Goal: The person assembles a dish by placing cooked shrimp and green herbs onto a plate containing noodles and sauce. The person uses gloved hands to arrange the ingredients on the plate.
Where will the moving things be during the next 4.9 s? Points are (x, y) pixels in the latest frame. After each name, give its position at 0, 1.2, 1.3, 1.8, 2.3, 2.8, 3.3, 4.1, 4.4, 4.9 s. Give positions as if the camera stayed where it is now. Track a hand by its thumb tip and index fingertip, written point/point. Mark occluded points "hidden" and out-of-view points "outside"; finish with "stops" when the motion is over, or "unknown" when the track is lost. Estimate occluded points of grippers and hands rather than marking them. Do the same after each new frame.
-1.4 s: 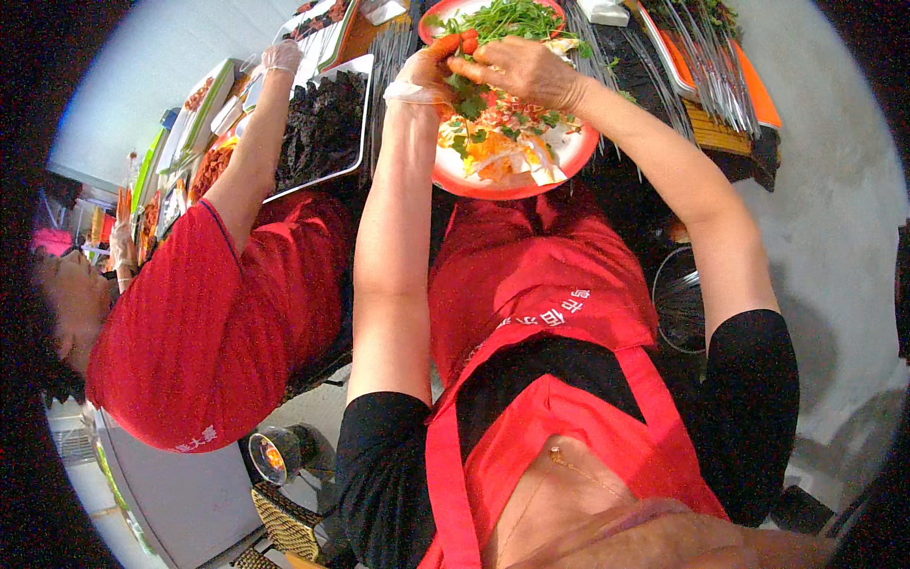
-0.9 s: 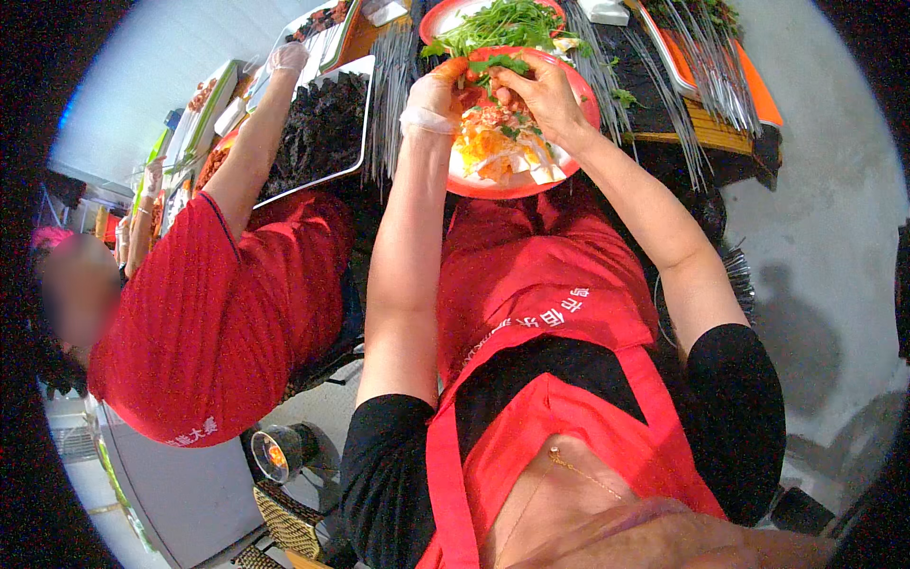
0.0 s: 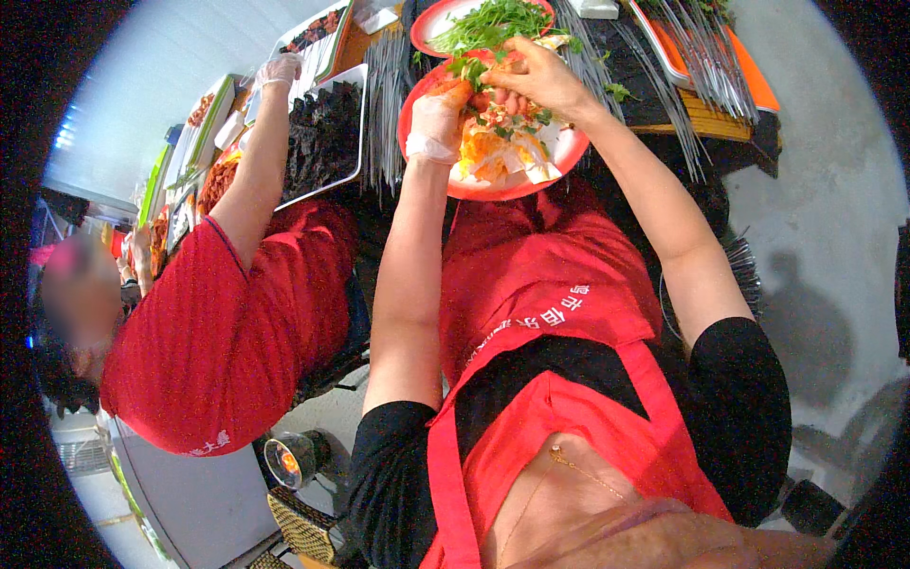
bunch of cilantro sprigs: (473, 67) (480, 52) (485, 50) (501, 71) (499, 82) (507, 77) (520, 77) (528, 83) (529, 86) (522, 87)
piece of red marinated meat: hidden hidden hidden (449, 98) (448, 101) (448, 97) (452, 73) (465, 70) (459, 78) (459, 81)
left hand: (465, 84)/(476, 75) (460, 73)/(455, 69) (466, 71)/(461, 66) (427, 113)/(423, 114) (427, 111)/(425, 111) (437, 99)/(439, 94) (446, 62)/(457, 66) (468, 76)/(479, 70) (459, 71)/(465, 66) (463, 64)/(465, 64)
right hand: (490, 73)/(493, 57) (458, 67)/(458, 59) (460, 62)/(464, 56) (515, 54)/(515, 55) (514, 67)/(513, 68) (531, 65)/(524, 64) (546, 65)/(542, 66) (552, 72)/(546, 71) (554, 71)/(550, 71) (546, 74)/(541, 73)

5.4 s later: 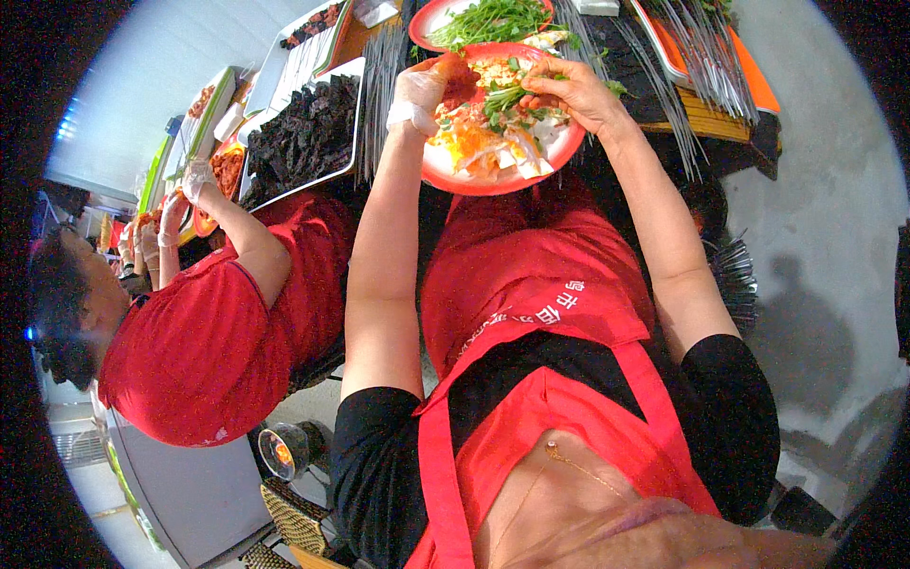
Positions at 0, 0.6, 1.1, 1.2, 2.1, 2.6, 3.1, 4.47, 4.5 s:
bunch of cilantro sprigs: (506, 97) (481, 107) (496, 83) (495, 84) (508, 77) (507, 76) (509, 77) (496, 67) (495, 67)
piece of red marinated meat: (458, 80) (463, 86) (475, 83) (474, 84) (478, 83) (476, 79) (478, 81) (470, 67) (470, 68)
metal skewer: hidden hidden hidden hidden hidden hidden (651, 110) (564, 54) (564, 56)
left hand: (456, 64)/(461, 63) (466, 81)/(470, 76) (472, 72)/(485, 61) (476, 76)/(488, 63) (480, 75)/(487, 67) (477, 72)/(484, 64) (478, 73)/(486, 65) (472, 66)/(474, 57) (471, 66)/(474, 57)
right hand: (527, 79)/(520, 79) (492, 90)/(488, 88) (495, 72)/(499, 68) (498, 75)/(500, 69) (661, 122)/(667, 111) (639, 110)/(639, 108) (631, 110)/(615, 97) (529, 58)/(518, 44) (528, 60)/(517, 46)

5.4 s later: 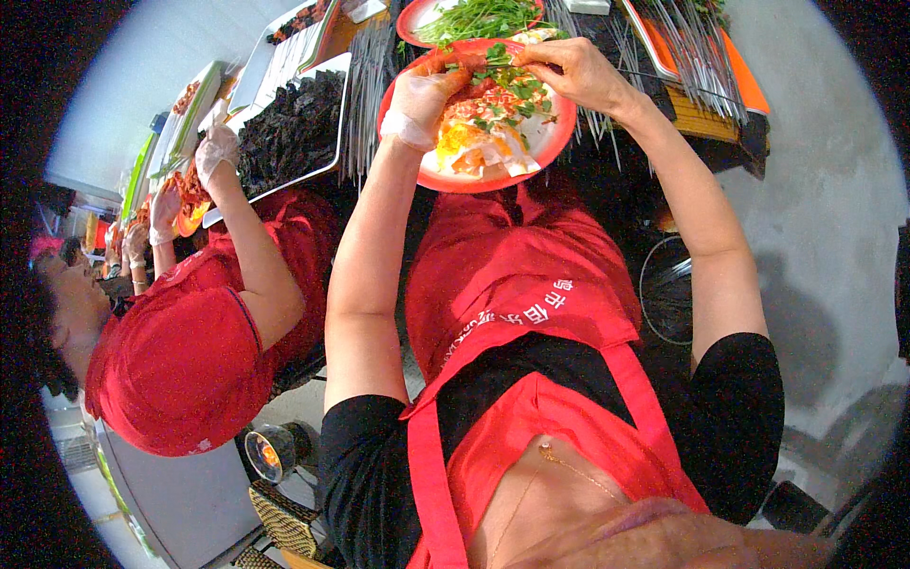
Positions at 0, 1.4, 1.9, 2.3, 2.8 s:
bunch of cilantro sprigs: (496, 65) (505, 72) (499, 67) (487, 53) (460, 61)
piece of red marinated meat: (468, 68) (478, 69) (475, 68) (466, 52) (442, 55)
metal skewer: (586, 77) (616, 143) (600, 131) (580, 137) (563, 105)
left hand: (469, 68)/(476, 57) (465, 58)/(468, 45) (462, 57)/(462, 46) (457, 53)/(453, 38) (436, 45)/(434, 33)
right hand: (529, 71)/(522, 61) (543, 93)/(538, 86) (527, 87)/(523, 78) (501, 74)/(498, 67) (484, 66)/(485, 56)

